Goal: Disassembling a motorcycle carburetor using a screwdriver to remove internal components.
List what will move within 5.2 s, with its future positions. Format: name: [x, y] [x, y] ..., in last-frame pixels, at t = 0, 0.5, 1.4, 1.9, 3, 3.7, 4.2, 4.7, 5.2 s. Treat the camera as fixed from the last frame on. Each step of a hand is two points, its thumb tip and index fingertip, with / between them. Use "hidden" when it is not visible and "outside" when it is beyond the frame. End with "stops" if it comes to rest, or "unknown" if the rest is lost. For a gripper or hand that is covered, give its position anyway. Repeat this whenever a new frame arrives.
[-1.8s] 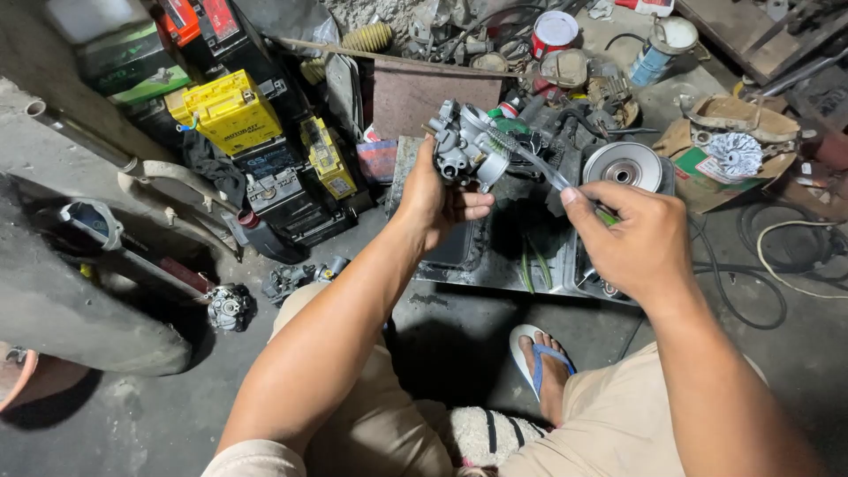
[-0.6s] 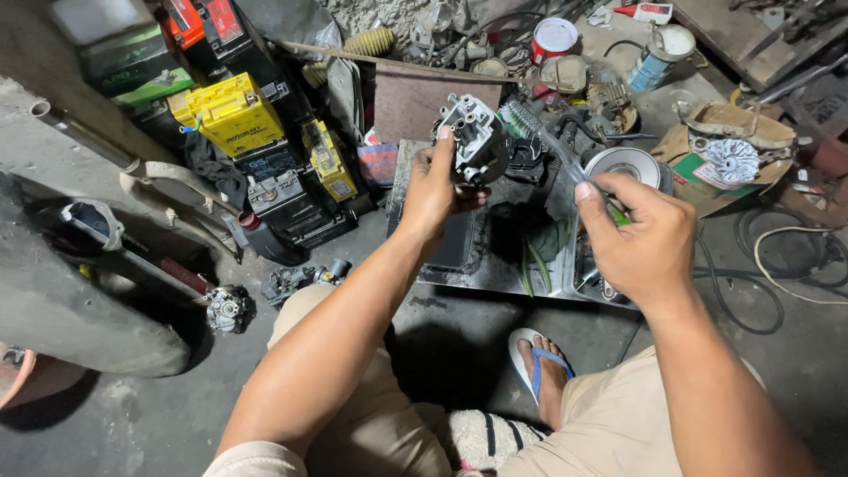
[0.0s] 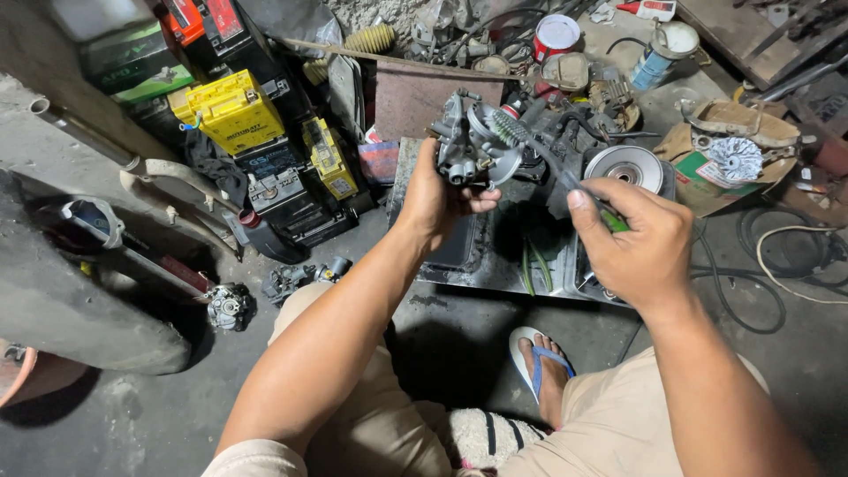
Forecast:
silver metal carburetor body: [473, 139] [480, 138] [468, 131] [478, 133] [484, 129] [477, 128] [459, 128] [480, 134] [477, 140]
gray and green toothbrush: [558, 171] [517, 217] [514, 232] [514, 213] [538, 212] [548, 220] [543, 224] [533, 229] [562, 202]
left hand: [436, 137]/[480, 154] [447, 120]/[459, 119] [423, 142]/[426, 127] [441, 140]/[439, 112] [467, 141]/[450, 102] [465, 142]/[437, 99] [425, 132]/[422, 104] [435, 139]/[449, 123] [453, 132]/[445, 124]
right hand: [578, 195]/[582, 187] [541, 238]/[550, 235] [540, 266]/[546, 255] [539, 247]/[546, 240] [562, 251]/[568, 246] [574, 259]/[583, 259] [572, 265]/[582, 254] [566, 264]/[571, 257] [585, 226]/[589, 211]

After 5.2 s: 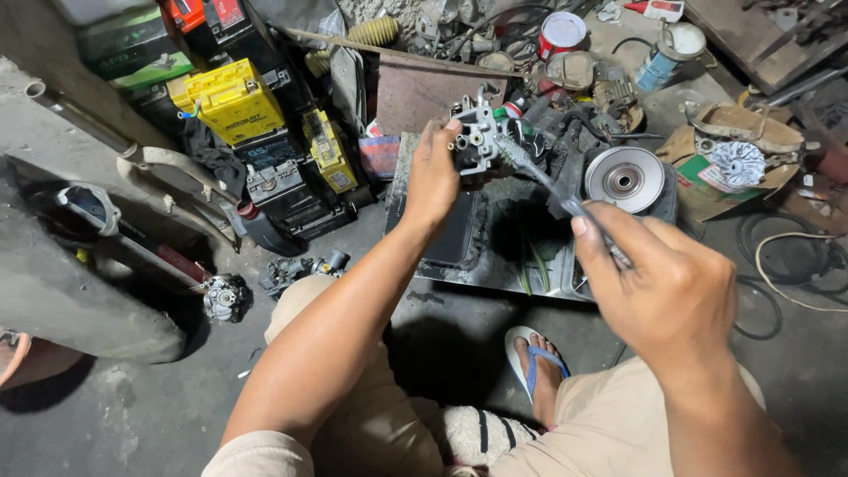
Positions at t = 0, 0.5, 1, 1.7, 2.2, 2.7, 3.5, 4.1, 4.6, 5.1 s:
silver metal carburetor body: [480, 134] [484, 141] [492, 146] [500, 150] [506, 156] [508, 156] [505, 153] [509, 155] [512, 157] [472, 141]
gray and green toothbrush: [563, 197] [568, 191] [558, 188] [579, 182] [565, 183] [589, 163] [568, 178] [574, 170] [570, 175] [587, 158]
left hand: [455, 124]/[448, 117] [467, 130]/[451, 115] [479, 137]/[440, 116] [483, 138]/[441, 113] [490, 148]/[454, 120] [496, 148]/[469, 121] [493, 147]/[465, 114] [501, 152]/[470, 116] [501, 154]/[469, 121] [457, 135]/[439, 137]
right hand: [585, 222]/[590, 207] [592, 213]/[601, 198] [578, 211]/[585, 197] [596, 204]/[605, 192] [580, 202]/[585, 186] [605, 184]/[609, 175] [590, 200]/[594, 188] [596, 194]/[593, 192] [590, 198]/[589, 194] [601, 192]/[602, 184]

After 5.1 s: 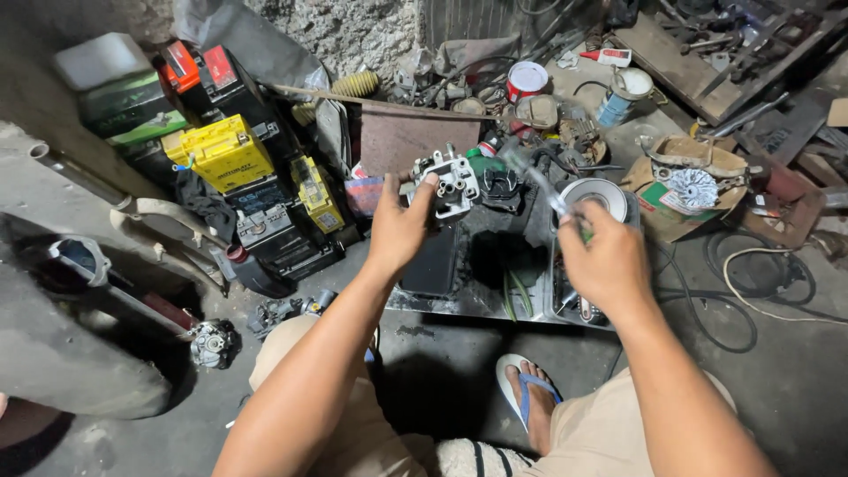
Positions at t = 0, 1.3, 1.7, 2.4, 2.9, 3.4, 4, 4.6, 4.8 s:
silver metal carburetor body: [447, 183] [400, 212] [404, 233] [405, 218] [409, 222] stops
gray and green toothbrush: [550, 193] hidden hidden [483, 277] stops
left hand: [433, 179]/[417, 181] [414, 230]/[364, 221] [419, 245]/[378, 231] [421, 225]/[395, 221] [421, 226]/[396, 226] [427, 230]/[397, 225] [431, 236]/[398, 225] [431, 236]/[385, 218] [428, 236]/[385, 219]
right hand: [565, 223]/[565, 215] [490, 288]/[495, 282] [492, 277]/[492, 262] [483, 283]/[493, 270] stops

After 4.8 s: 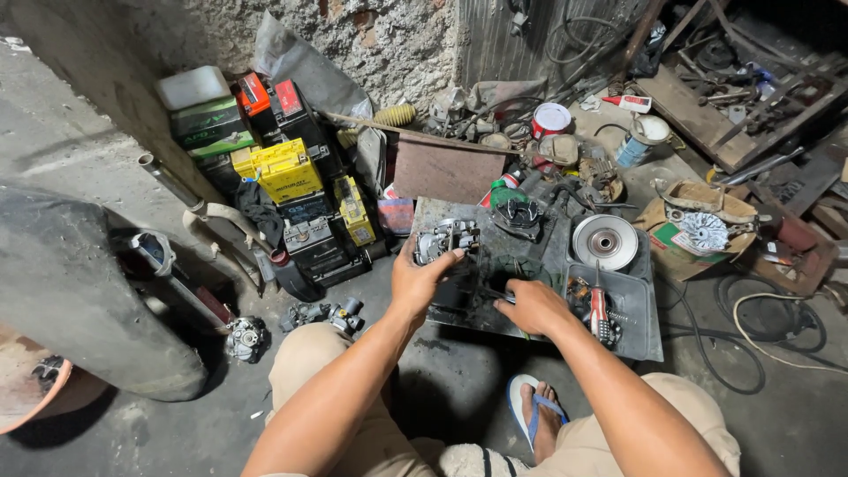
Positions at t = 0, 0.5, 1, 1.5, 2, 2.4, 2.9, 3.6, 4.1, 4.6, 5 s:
silver metal carburetor body: [447, 242] [446, 242] [431, 224] [449, 229] [452, 231] [453, 232] [430, 225] [425, 228] [434, 230] [428, 230] [425, 230]
gray and green toothbrush: [506, 297] [506, 297] [517, 242] [534, 236] [535, 235] [536, 232] [521, 241] [511, 247] [497, 254] [490, 256] [489, 252]
left hand: [460, 253]/[421, 237] [455, 254]/[416, 237] [452, 247]/[400, 191] [450, 264]/[424, 192] [452, 266]/[429, 193] [453, 261]/[424, 206] [404, 217]/[426, 222] [396, 217]/[426, 231] [409, 220]/[433, 237] [402, 221]/[426, 233] [400, 224]/[428, 233]
right hand: [501, 302]/[509, 289] [501, 302]/[510, 288] [516, 255]/[529, 263] [540, 237]/[543, 249] [538, 239]/[544, 252] [541, 236]/[545, 248] [532, 241]/[529, 248] [522, 250]/[522, 255] [505, 262]/[511, 262] [500, 268]/[508, 269] [502, 266]/[504, 269]

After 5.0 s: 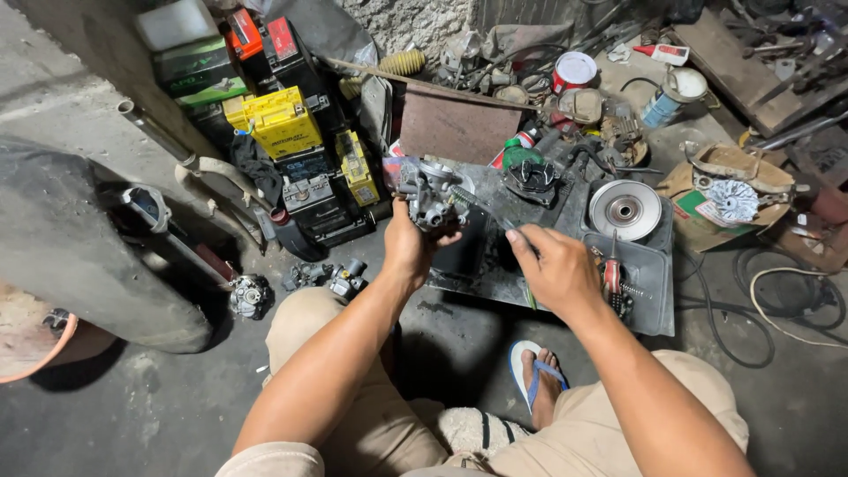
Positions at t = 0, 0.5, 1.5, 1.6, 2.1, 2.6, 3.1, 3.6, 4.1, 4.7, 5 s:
silver metal carburetor body: [431, 193] [428, 194] [423, 192] [425, 193] [431, 198] [425, 193] [431, 196] [455, 213] [445, 197] [456, 205] [456, 202]
gray and green toothbrush: [500, 220] [488, 228] [484, 235] [481, 238] [486, 235] [505, 221] [499, 233] [492, 230] [495, 229] [515, 222] [533, 212]
left hand: [403, 186]/[435, 197] [396, 193]/[427, 202] [402, 192]/[435, 200] [405, 193]/[437, 201] [404, 187]/[427, 199] [404, 192]/[435, 200] [406, 188]/[441, 201] [426, 196]/[455, 210] [417, 196]/[421, 202] [457, 199]/[431, 195] [444, 202]/[418, 201]
right hand: [513, 236]/[516, 239] [496, 250]/[501, 250] [495, 253]/[497, 249] [490, 255]/[493, 250] [502, 256]/[500, 259] [520, 240]/[517, 237] [508, 253]/[512, 246] [502, 255]/[503, 245] [506, 253]/[505, 246] [525, 234]/[525, 228] [542, 227]/[541, 225]

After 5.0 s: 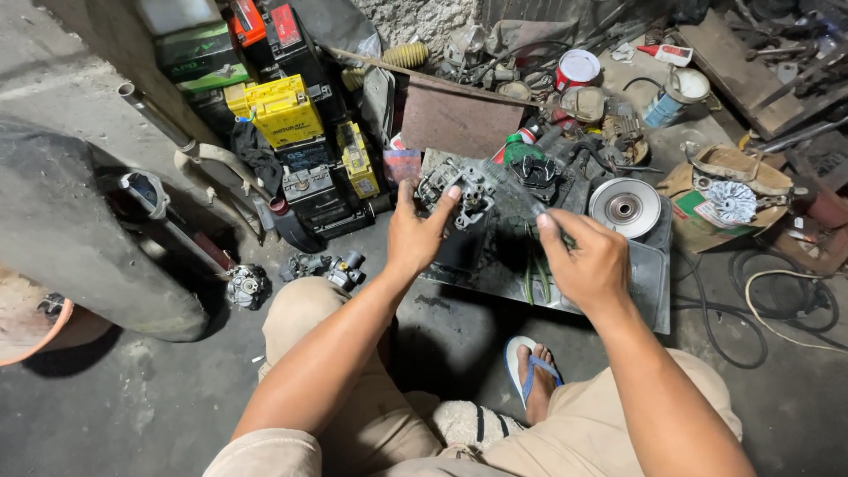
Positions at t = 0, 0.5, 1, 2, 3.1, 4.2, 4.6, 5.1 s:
gray and green toothbrush: [534, 204] [529, 210] [537, 210] [523, 218] [531, 212] stops
left hand: [445, 192]/[419, 192] [462, 193]/[424, 185] [463, 196]/[427, 188] [471, 203]/[436, 189] [476, 208]/[437, 187] [473, 222]/[444, 190] stops

